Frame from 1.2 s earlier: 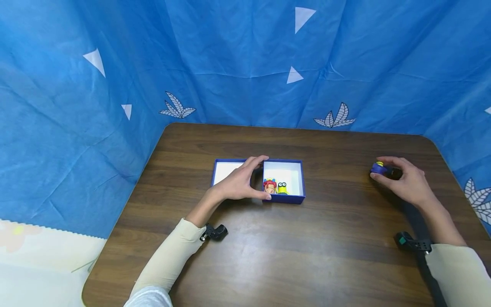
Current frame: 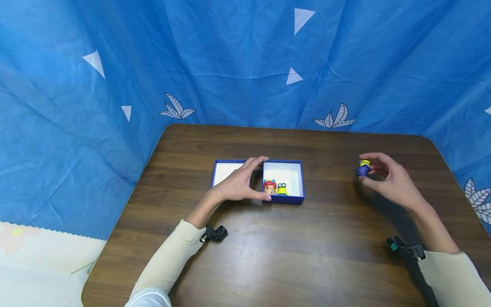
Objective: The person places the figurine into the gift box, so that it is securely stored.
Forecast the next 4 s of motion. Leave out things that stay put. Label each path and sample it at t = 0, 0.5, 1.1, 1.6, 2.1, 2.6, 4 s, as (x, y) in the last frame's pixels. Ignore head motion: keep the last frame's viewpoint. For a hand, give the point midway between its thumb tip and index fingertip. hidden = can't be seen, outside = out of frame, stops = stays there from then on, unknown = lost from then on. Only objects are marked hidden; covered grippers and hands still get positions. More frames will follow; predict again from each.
yellow minion figurine in dark blue outfit: (364, 168) (362, 170) (364, 165) (360, 164) (358, 162) (357, 163) (336, 165)
right hand: (364, 168) (362, 170) (366, 165) (364, 165) (361, 164) (361, 165) (340, 166)

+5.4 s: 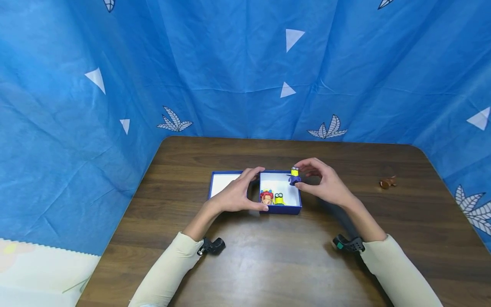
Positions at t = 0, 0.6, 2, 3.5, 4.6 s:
yellow minion figurine in dark blue outfit: (295, 176) (289, 183) (288, 197) stops
right hand: (297, 176) (291, 183) (289, 197) (297, 183) (376, 175)

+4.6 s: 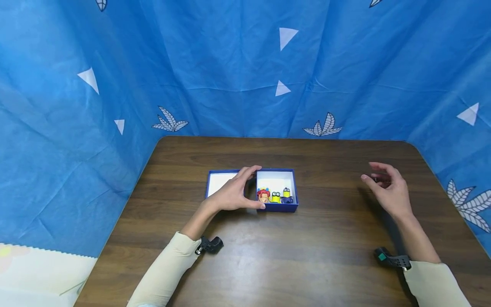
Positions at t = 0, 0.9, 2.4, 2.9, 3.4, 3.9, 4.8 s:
small brown and white figurine: hidden (387, 178) (373, 173) (370, 171) (365, 170) (362, 171) (345, 170)
right hand: (371, 171) (385, 178) (375, 173) (370, 170) (369, 172) (366, 173) (348, 171)

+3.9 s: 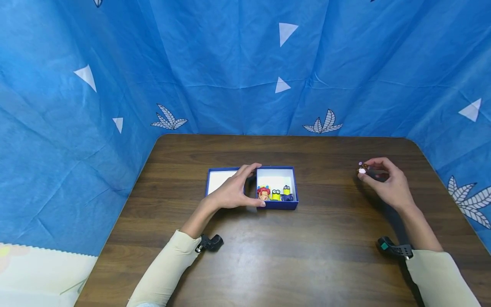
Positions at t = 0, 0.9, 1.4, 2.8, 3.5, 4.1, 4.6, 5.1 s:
small brown and white figurine: (363, 168) (345, 167) (328, 167) (298, 169) (282, 177) (275, 180) stops
right hand: (366, 170) (348, 168) (331, 168) (299, 170) (281, 178) (275, 181) stops

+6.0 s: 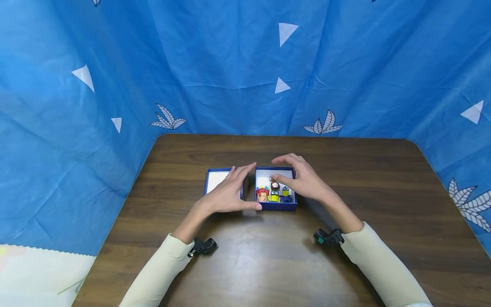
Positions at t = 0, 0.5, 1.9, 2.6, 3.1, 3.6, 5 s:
blue gift box lid with white interior: (224, 183) (224, 183) (221, 183) (217, 171) (230, 171) (257, 171) (278, 175)
left hand: (258, 185) (222, 181) (207, 185) (201, 173) (214, 173) (241, 173) (258, 177)
right hand: (273, 171) (250, 172) (234, 182) (234, 169) (246, 168) (275, 171) (298, 179)

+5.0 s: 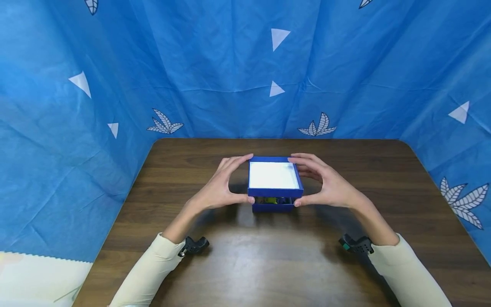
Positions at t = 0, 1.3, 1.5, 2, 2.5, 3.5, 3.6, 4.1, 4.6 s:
blue gift box lid with white interior: (274, 177) (279, 169) (278, 169) (277, 167) (276, 172) (273, 182) (273, 183) (273, 184) (272, 187)
left hand: (254, 179) (252, 176) (252, 173) (252, 168) (255, 177) (254, 184) (254, 185) (254, 186) (254, 190)
right hand: (293, 180) (296, 176) (298, 177) (303, 165) (299, 171) (291, 185) (291, 185) (291, 187) (289, 190)

